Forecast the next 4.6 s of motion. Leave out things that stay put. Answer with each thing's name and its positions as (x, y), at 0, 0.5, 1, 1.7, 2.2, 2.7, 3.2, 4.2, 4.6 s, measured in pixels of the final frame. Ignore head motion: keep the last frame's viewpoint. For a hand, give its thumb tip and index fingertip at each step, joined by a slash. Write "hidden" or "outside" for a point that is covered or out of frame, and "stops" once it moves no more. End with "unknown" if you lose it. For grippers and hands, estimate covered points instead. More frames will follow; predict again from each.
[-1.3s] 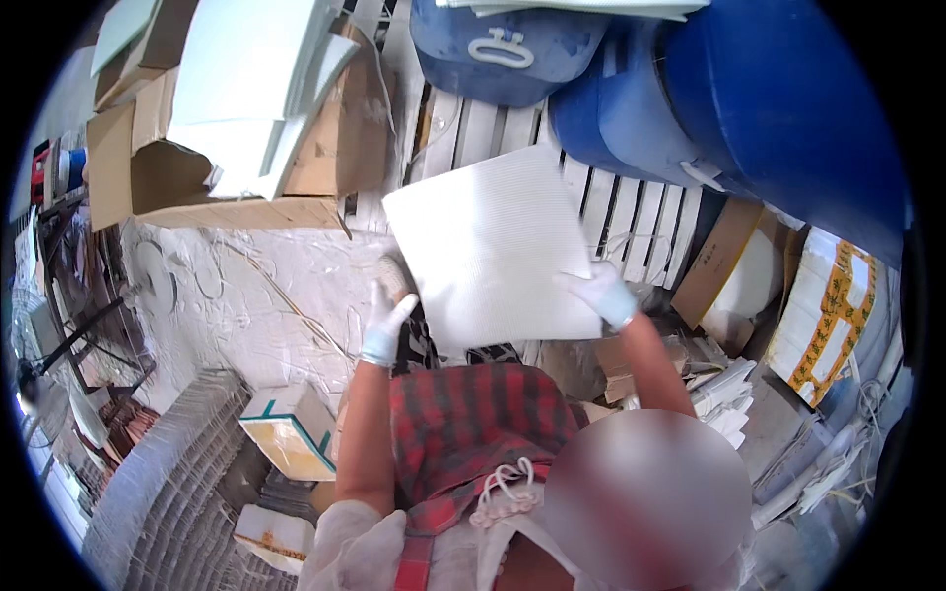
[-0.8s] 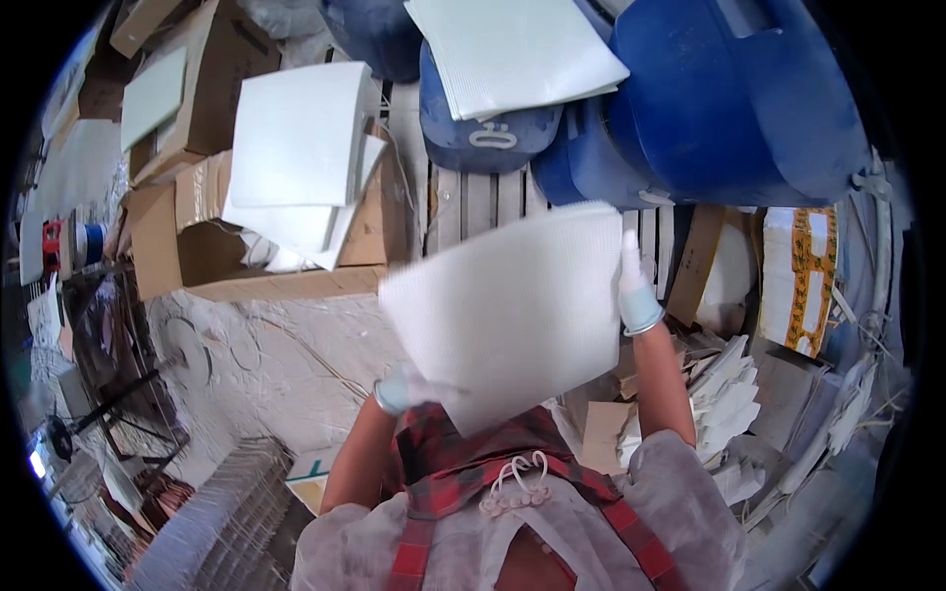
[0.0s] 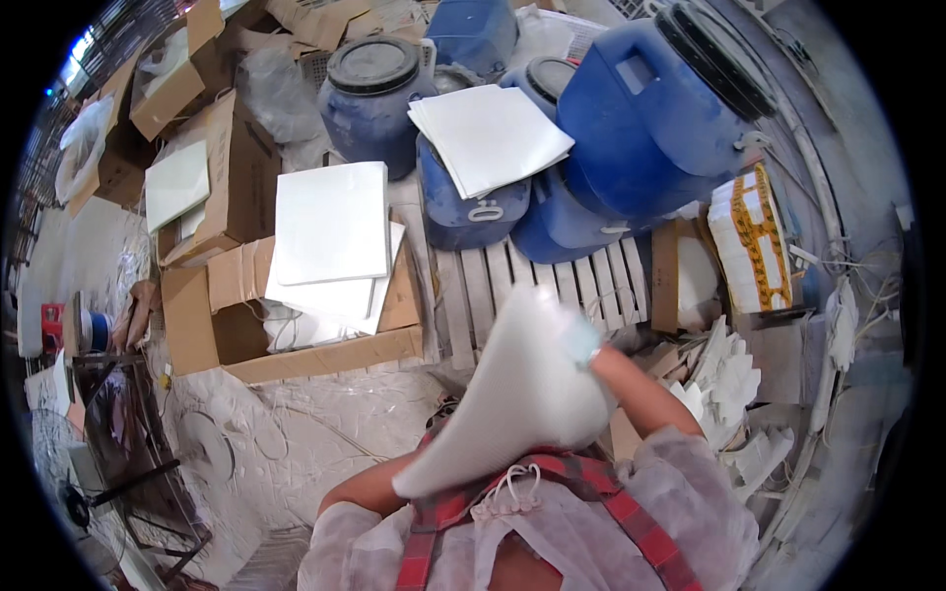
white square sheet stack: (510, 396) (499, 343) (514, 200) (501, 135) (501, 135) (501, 135) (501, 135) hidden hidden
white square sheet: (333, 223) (333, 223) (333, 223) (333, 227) (343, 233) (448, 290) (489, 295) (516, 310) (521, 325)
left hand: (464, 390)/(509, 381) (424, 378)/(463, 368) (461, 228)/(452, 208) (299, 291)/(286, 294) (311, 283)/(316, 296) (447, 323)/(430, 312) (517, 350)/(494, 339) (490, 312)/(487, 309) (488, 315)/(485, 310)
right hand: (534, 313)/(530, 324) (546, 241)/(544, 266) (565, 125)/(563, 119) (476, 179)/(476, 171) (417, 221)/(419, 242) (519, 331)/(498, 341) (493, 325)/(497, 320) (520, 349)/(519, 335) (490, 311)/(494, 306)

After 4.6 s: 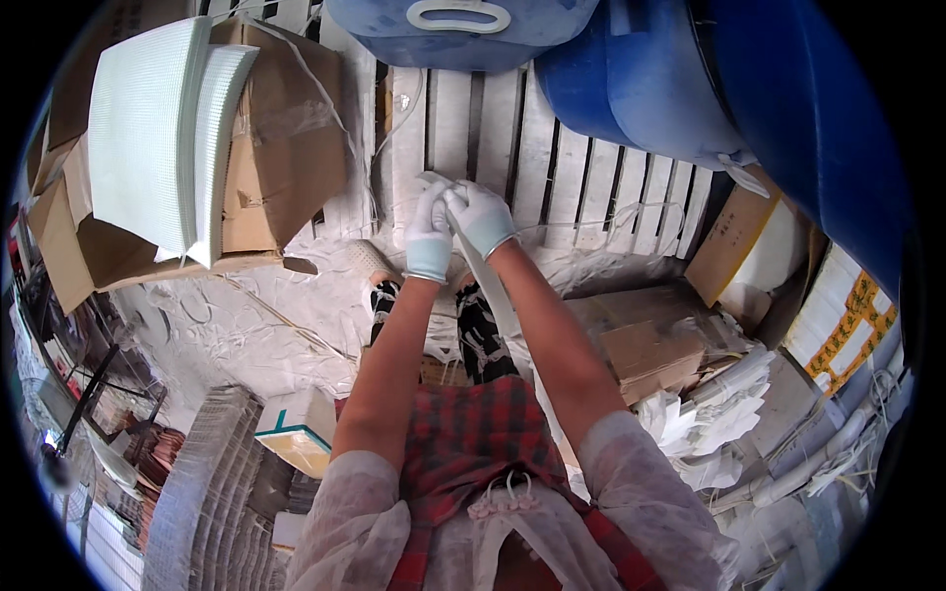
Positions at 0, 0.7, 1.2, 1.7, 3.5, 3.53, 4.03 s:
white square sheet: (482, 269) (497, 238) (563, 286) (567, 274) (544, 235) (543, 235) (555, 218)
white square sheet: hidden (424, 251) (411, 220) (411, 181) (502, 157) stops
left hand: (442, 203)/(442, 189) (378, 246)/(390, 263) (411, 283)/(393, 251) (435, 252)/(432, 234) (575, 208)/(583, 194) (573, 209)/(580, 195) (526, 221)/(540, 206)
right hand: (450, 193)/(464, 179) (537, 204)/(539, 210) (638, 304)/(630, 299) (646, 317)/(633, 305) (587, 201)/(578, 202) (586, 204)/(578, 204) (532, 241)/(542, 235)

